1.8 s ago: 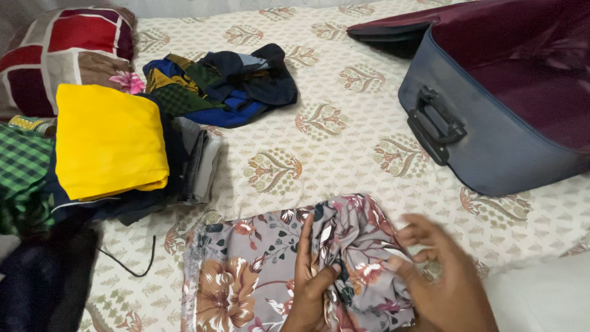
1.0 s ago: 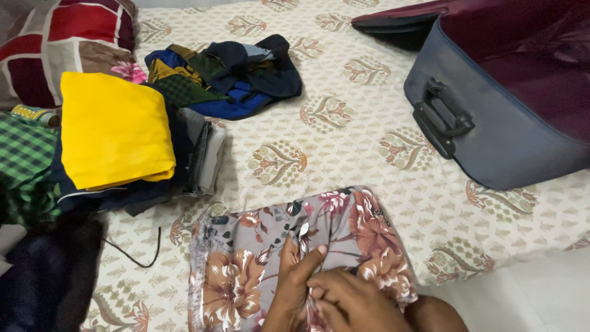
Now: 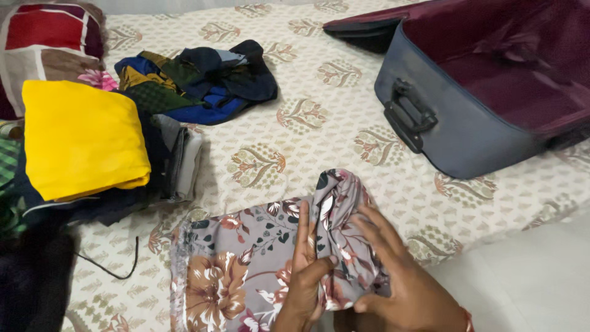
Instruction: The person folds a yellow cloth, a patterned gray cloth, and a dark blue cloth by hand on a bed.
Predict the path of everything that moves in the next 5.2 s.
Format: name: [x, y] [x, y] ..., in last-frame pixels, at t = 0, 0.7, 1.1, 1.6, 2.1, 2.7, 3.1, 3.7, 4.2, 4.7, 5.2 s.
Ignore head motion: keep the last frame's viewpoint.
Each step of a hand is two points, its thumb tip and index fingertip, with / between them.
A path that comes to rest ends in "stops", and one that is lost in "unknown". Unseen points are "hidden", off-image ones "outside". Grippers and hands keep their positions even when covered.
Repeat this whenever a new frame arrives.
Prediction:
gray floral cloth: [281, 258] [313, 259] [300, 258] [288, 254] [280, 254] [276, 252] [271, 254] [283, 263] [297, 256] [304, 247] [286, 237]
left hand: [335, 263]/[308, 201] [390, 291]/[341, 213] [375, 262]/[338, 213] [339, 259]/[339, 240] [321, 246]/[283, 211] [348, 236]/[342, 200] [335, 234]/[325, 199] [324, 244]/[312, 213] [350, 290]/[317, 247] [325, 288]/[335, 251] [289, 295]/[275, 276]
right hand: [356, 291]/[361, 214] [433, 250]/[417, 263] [399, 252]/[393, 241] [382, 275]/[371, 239] [371, 267]/[358, 252] [343, 267]/[339, 233] [340, 264]/[338, 244] [360, 261]/[368, 234] [372, 261]/[379, 232] [337, 290]/[354, 234] [282, 317]/[273, 273]

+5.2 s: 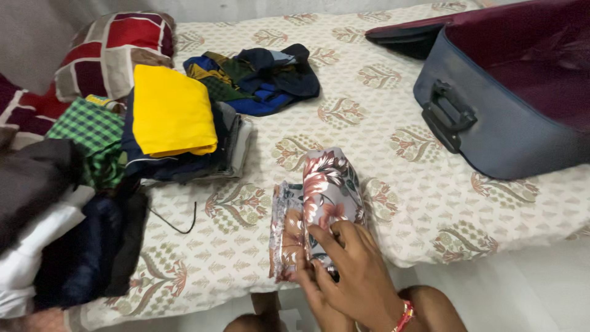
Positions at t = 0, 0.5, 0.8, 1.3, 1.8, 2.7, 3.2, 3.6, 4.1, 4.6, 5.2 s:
gray floral cloth: [320, 212] [311, 223] [309, 225] [305, 229] [305, 227] [304, 231] [304, 231] [302, 230] [301, 228] [305, 230] [295, 232]
left hand: [318, 270]/[305, 253] [239, 257]/[240, 245] [310, 252]/[317, 229] [322, 217]/[314, 188] [301, 208]/[291, 177] [302, 209]/[288, 182] [300, 208]/[290, 182] [298, 206]/[290, 180] [300, 236]/[285, 209] [287, 253]/[251, 230] [278, 258]/[244, 234]
right hand: [318, 264]/[313, 226] [288, 285]/[278, 244] [275, 283]/[272, 252] [332, 222]/[330, 207] [309, 205]/[312, 178] [308, 207]/[311, 181] [308, 208]/[312, 182] [313, 235]/[310, 205] [316, 233]/[311, 205] [338, 224]/[350, 200] [327, 244]/[336, 208]

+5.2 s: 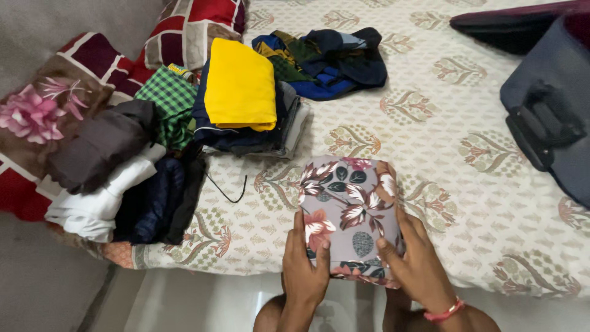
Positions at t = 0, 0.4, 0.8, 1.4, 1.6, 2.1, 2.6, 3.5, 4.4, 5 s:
gray floral cloth: [348, 219] [353, 218] [351, 216] [237, 190] [235, 196] [229, 201] [235, 202] [228, 201] stops
dark blue patterned cloth: [318, 64] [318, 64] [318, 64] [318, 64] [318, 64] [318, 64] [318, 64] [318, 64] [318, 64] [355, 122]
left hand: [326, 240]/[297, 210] [319, 232]/[297, 209] [311, 226]/[296, 204] [188, 214]/[173, 196] [197, 218]/[185, 204] [182, 223]/[174, 215] [193, 215]/[181, 202] [349, 195]/[347, 182] [346, 183]/[342, 171] [343, 179]/[330, 162]
right hand: [380, 239]/[397, 204] [400, 232]/[405, 208] [387, 232]/[385, 209] [273, 210]/[275, 186] [256, 214]/[260, 206] [254, 215]/[253, 214] [276, 218]/[285, 199] [360, 210]/[358, 199] [364, 104]/[368, 79] [384, 222]/[377, 208]

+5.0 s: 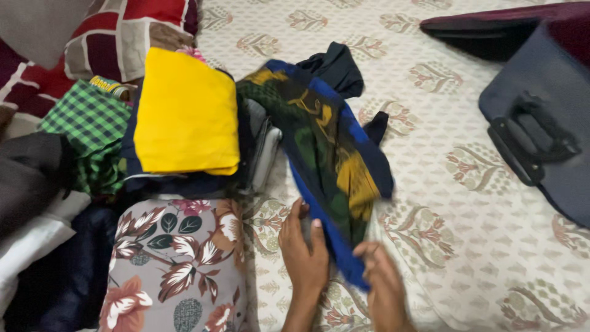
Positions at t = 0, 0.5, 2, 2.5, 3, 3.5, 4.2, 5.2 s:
dark blue patterned cloth: [327, 157] [337, 156] [362, 197] [362, 217] [353, 216] [348, 226] [368, 231] [397, 237]
left hand: [318, 221]/[300, 201] [328, 229]/[311, 190] [345, 226]/[317, 189] [333, 237]/[327, 208] [304, 243]/[287, 218] [297, 239]/[299, 217] [279, 248]/[293, 228] [313, 239]/[263, 209]
right hand: [369, 266]/[359, 249] [347, 283]/[343, 263] [358, 301]/[367, 289] [423, 217]/[418, 202] [411, 228]/[421, 228] [382, 232]/[373, 215] [430, 207]/[439, 192] [478, 208]/[476, 182]

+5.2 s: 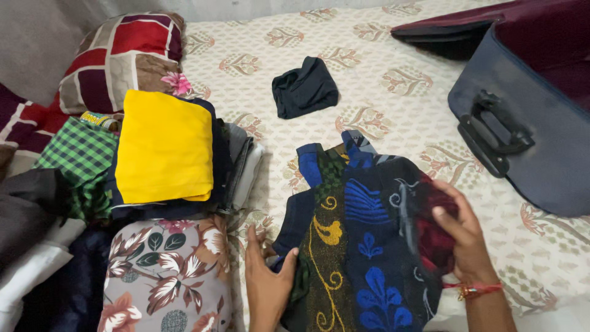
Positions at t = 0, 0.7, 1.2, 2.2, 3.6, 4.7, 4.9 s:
dark blue patterned cloth: [361, 240] [362, 254] [387, 254] [448, 285] [362, 271] [370, 205] [360, 189]
left hand: [292, 248]/[243, 222] [229, 266]/[215, 240] [295, 279]/[269, 233] [207, 261]/[221, 207] outside/[285, 289] [271, 256]/[252, 206] [244, 185]/[238, 157]
right hand: [443, 207]/[442, 182] [457, 217]/[498, 201] [547, 233]/[524, 179] outside [460, 302]/[437, 251] [456, 245]/[447, 204] [480, 176]/[479, 167]

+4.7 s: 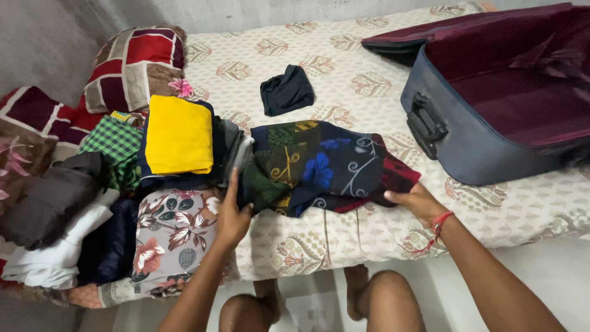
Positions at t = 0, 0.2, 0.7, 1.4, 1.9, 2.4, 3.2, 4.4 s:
dark blue patterned cloth: [323, 168] [316, 157] [311, 38] [318, 183] [318, 184] [302, 59] [331, 167] [331, 183]
left hand: [248, 208]/[233, 169] [227, 153]/[223, 132] [184, 26]/outside [196, 211]/[208, 187] [236, 250]/[266, 208] [169, 20]/[173, 5] [235, 238]/[242, 212] [266, 199]/[254, 182]
right hand: [385, 196]/[383, 168] [408, 147]/[409, 141] [396, 58]/[404, 44] [416, 210]/[421, 184] [400, 246]/[388, 213] [430, 44]/[431, 25] [430, 185]/[440, 160] [400, 184]/[414, 161]

